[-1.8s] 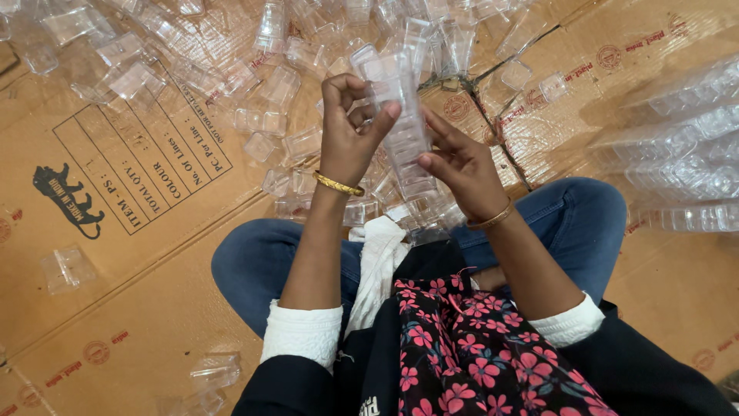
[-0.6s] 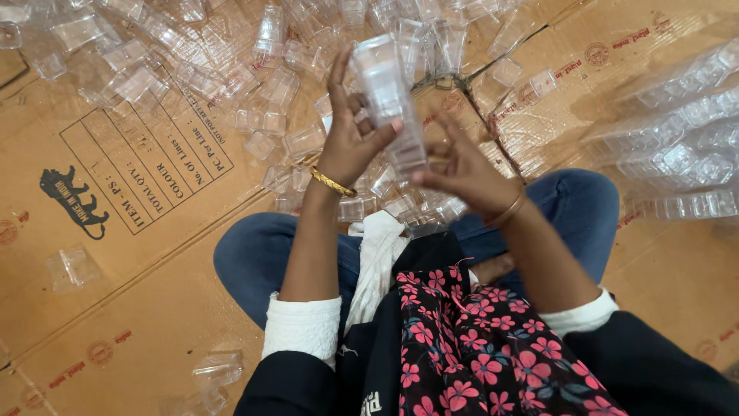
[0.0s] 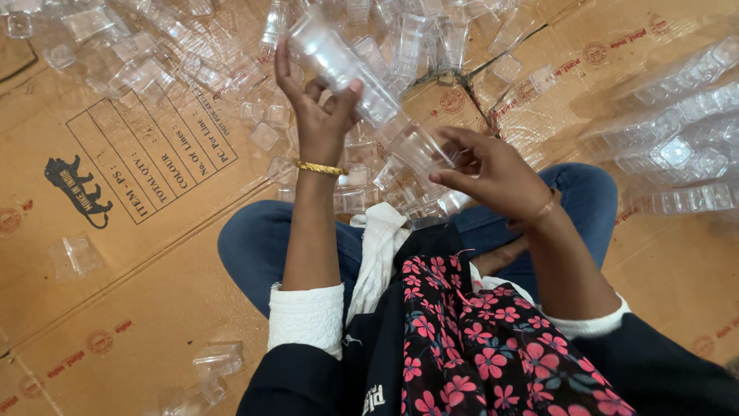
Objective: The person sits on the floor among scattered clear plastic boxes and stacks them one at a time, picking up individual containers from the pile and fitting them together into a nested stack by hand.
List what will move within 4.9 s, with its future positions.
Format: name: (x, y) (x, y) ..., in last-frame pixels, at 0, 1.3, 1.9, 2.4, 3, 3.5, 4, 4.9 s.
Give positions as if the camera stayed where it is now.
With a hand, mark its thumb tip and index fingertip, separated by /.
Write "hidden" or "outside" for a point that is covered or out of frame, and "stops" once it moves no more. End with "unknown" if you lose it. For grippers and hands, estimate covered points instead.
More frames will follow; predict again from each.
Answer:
stack of clear plastic containers: (356, 83) (382, 115) (402, 105) (383, 100) (390, 105) (391, 102) (392, 99) (450, 111)
left hand: (355, 89)/(283, 51) (347, 94)/(366, 53) (380, 102)/(384, 54) (345, 78)/(353, 51) (353, 79)/(344, 40) (360, 82)/(339, 48) (385, 93)/(359, 66) (425, 124)/(398, 81)
right hand: (436, 177)/(438, 127) (431, 142)/(423, 138) (450, 52)/(444, 26) (397, 173)/(401, 127) (389, 178)/(424, 129) (398, 169)/(428, 120) (399, 159)/(426, 86) (463, 109)/(488, 56)

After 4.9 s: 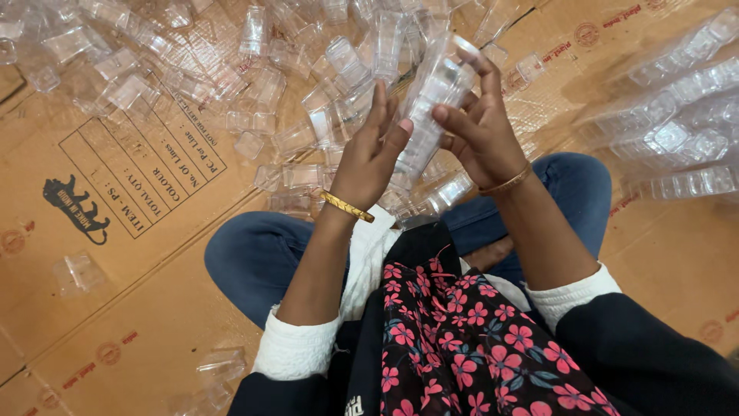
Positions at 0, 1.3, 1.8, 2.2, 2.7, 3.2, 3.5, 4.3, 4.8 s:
stack of clear plastic containers: (430, 110) (433, 129) (445, 136) (461, 120) (383, 124) (357, 158) (373, 175) (616, 128) hidden
clear plastic container: hidden (360, 77) (371, 85) (274, 386) hidden hidden hidden hidden hidden
left hand: (405, 125)/(377, 82) (321, 34)/(344, 27) (366, 85)/(354, 55) (212, 315)/(202, 310) (393, 139)/(357, 89) (341, 115)/(350, 106) (367, 133)/(391, 99) (328, 146)/(288, 123) (305, 151)/(290, 129)
right hand: (440, 108)/(465, 51) (447, 131)/(454, 58) (461, 138)/(469, 65) (467, 122)/(489, 66) (387, 139)/(396, 85) (441, 122)/(434, 119) (442, 111)/(431, 99) (559, 143)/(555, 133) (550, 139)/(548, 122)

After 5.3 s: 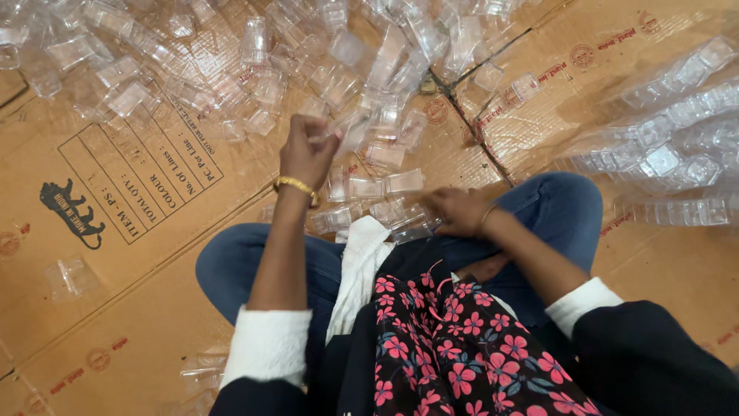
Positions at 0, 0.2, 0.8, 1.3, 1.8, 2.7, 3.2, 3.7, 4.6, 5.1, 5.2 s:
stack of clear plastic containers: (346, 131) (349, 143) (398, 169) (367, 138) (389, 186) (379, 170) (364, 138) (366, 132) (369, 130) (353, 137) (354, 143)
clear plastic container: (425, 214) (459, 188) hidden hidden hidden hidden hidden hidden hidden hidden hidden
left hand: (339, 132)/(320, 123) (347, 162)/(334, 141) (388, 170)/(388, 123) (345, 134)/(359, 114) (398, 170)/(393, 137) (371, 130)/(385, 113) (326, 106)/(333, 75) (320, 106)/(314, 70) (327, 106)/(323, 68) (303, 110)/(323, 75) (305, 108)/(324, 78)
right hand: (440, 231)/(426, 196) (450, 200)/(454, 174) (422, 131)/(415, 135) (389, 134)/(400, 94) (424, 160)/(386, 132) (411, 117)/(404, 113) (378, 201)/(376, 165) (378, 199)/(393, 153) (373, 193)/(392, 148) (358, 205)/(366, 159) (358, 207)/(376, 149)

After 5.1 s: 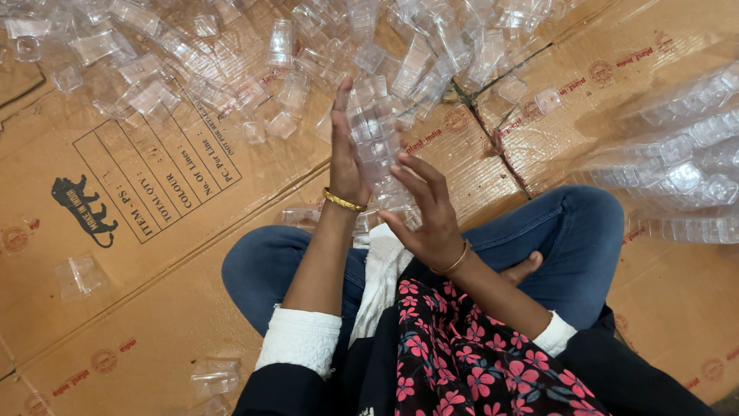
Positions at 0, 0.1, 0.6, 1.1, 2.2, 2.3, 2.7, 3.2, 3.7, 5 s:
stack of clear plastic containers: (379, 144) (379, 150) (396, 157) (599, 164) (654, 168) hidden hidden hidden hidden hidden
stack of clear plastic containers: hidden hidden hidden hidden hidden hidden (358, 155) (397, 196) (362, 210) (384, 184)
left hand: (329, 115)/(348, 81) (331, 113)/(349, 84) (363, 131)/(381, 103) (363, 244)/(348, 207) (330, 213)/(310, 193) (350, 207)/(337, 191) (367, 168)/(337, 153) (412, 189)/(409, 158) (387, 196)/(365, 177) (393, 138)/(393, 118)
right hand: (380, 212)/(394, 167) (381, 215)/(406, 157) (386, 215)/(432, 124) (543, 173)/(519, 155) (582, 178)/(607, 171) (543, 152)/(567, 143) (447, 214)/(461, 192) (432, 187)/(421, 149) (432, 168)/(446, 150) (432, 148)/(389, 127)

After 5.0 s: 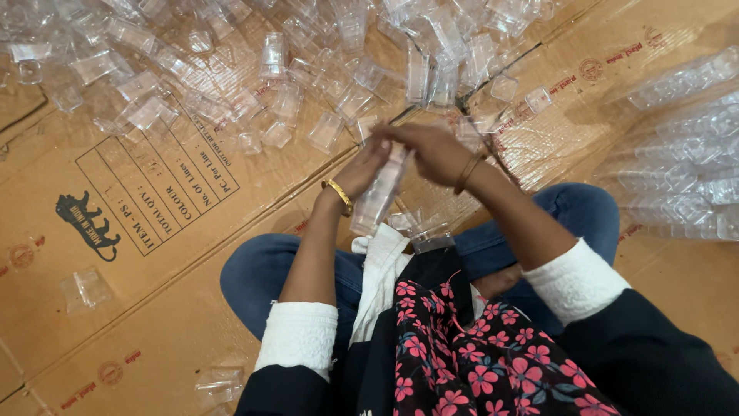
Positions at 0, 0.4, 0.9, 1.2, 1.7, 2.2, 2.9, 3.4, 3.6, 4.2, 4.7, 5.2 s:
stack of clear plastic containers: (380, 188) (380, 156) (387, 147) (396, 143) (388, 143) (392, 139) (393, 132) (402, 151) (404, 150) (395, 142) (392, 131) (389, 125)
left hand: (387, 142)/(386, 123) (344, 117)/(351, 105) (339, 114)/(354, 97) (350, 115)/(360, 104) (348, 117)/(344, 95) (358, 114)/(359, 99) (360, 114)/(350, 85) (366, 119)/(359, 96) (372, 118)/(361, 97) (365, 117)/(357, 100) (362, 118)/(340, 70) (353, 115)/(330, 73)
right hand: (426, 150)/(382, 132) (393, 197)/(387, 169) (402, 203)/(406, 158) (390, 201)/(419, 148) (402, 188)/(412, 146) (405, 181)/(414, 146) (408, 181)/(404, 152) (431, 165)/(386, 157) (439, 159)/(416, 113) (407, 185)/(415, 117) (405, 184)/(434, 98) (390, 183)/(436, 114)

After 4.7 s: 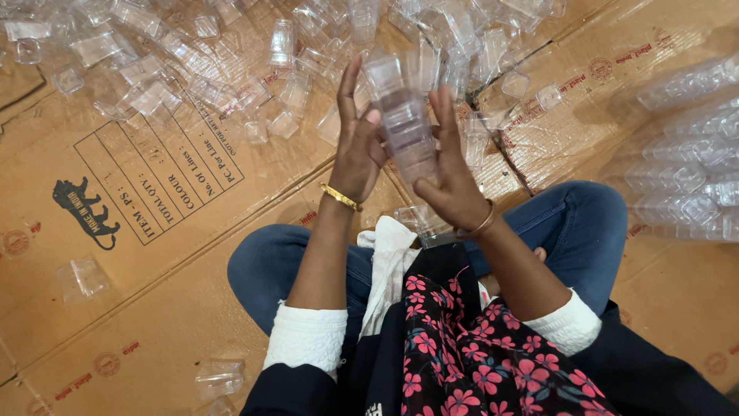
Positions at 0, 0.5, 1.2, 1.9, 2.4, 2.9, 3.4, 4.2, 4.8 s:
stack of clear plastic containers: (404, 125) (401, 118) (398, 134) (655, 159) hidden hidden hidden hidden hidden
stack of clear plastic containers: hidden hidden hidden hidden (385, 143) (399, 154) (386, 168) (390, 214) (388, 185)
clear plastic container: (475, 149) (475, 149) (475, 149) (475, 149) (476, 154) (453, 115) hidden hidden hidden
clear plastic container: hidden hidden hidden (411, 219) (411, 219) (411, 219) (411, 219) (458, 181) (415, 145)
left hand: (376, 110)/(354, 60) (365, 107)/(343, 64) (374, 148)/(370, 68) (361, 137)/(360, 119) (388, 151)/(375, 130) (400, 172)/(402, 121) (400, 153)/(383, 137) (421, 186)/(413, 160) (406, 159)/(392, 132)
right hand: (414, 179)/(449, 92) (400, 177)/(449, 109) (396, 204)/(458, 112) (606, 175)/(580, 156) (469, 162)/(466, 143) (462, 121)/(453, 114) (444, 116)/(451, 114) (465, 174)/(465, 162) (431, 145)/(424, 137)

